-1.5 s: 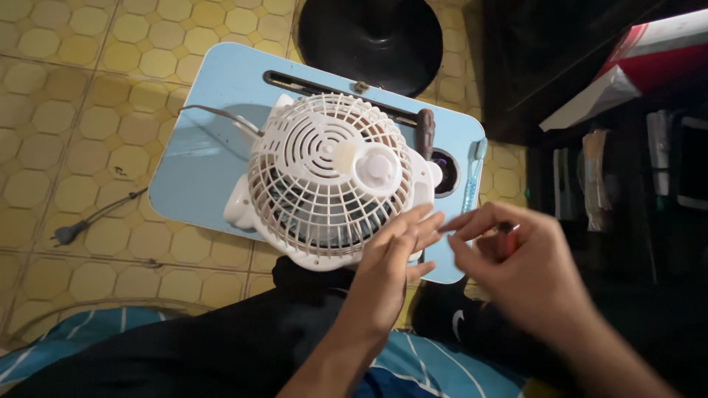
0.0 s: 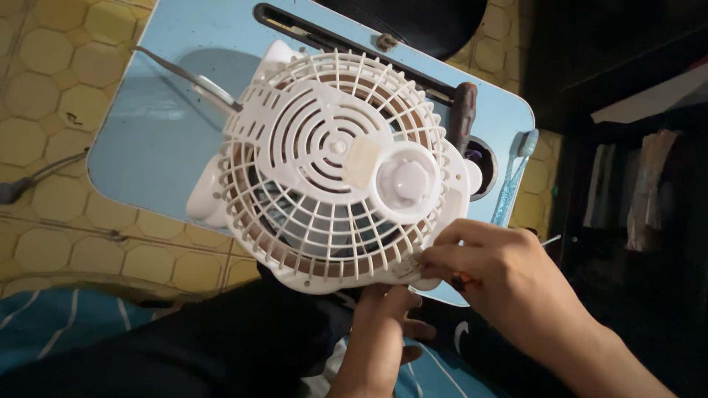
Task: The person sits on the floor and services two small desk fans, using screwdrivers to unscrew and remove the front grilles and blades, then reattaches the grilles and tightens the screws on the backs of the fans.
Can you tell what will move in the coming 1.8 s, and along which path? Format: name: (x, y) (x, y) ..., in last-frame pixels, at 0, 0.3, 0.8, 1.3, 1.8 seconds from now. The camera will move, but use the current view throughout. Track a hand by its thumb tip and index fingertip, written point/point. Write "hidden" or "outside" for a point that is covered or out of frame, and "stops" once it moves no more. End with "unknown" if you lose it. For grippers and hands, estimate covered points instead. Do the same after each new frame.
small white desk fan: (335, 171) (334, 169) (332, 166) (329, 169) (321, 168)
red-handled screwdriver: (487, 271) (485, 270) (483, 271) (488, 284) (616, 259)
left hand: (411, 277)/(409, 278) (408, 270)/(407, 274) (404, 265)/(410, 264) (392, 264)/(405, 269) (395, 259)/(400, 269)
right hand: (463, 287)/(426, 260) (459, 288)/(422, 257) (454, 286)/(416, 253) (440, 279)/(428, 252) outside/(693, 224)

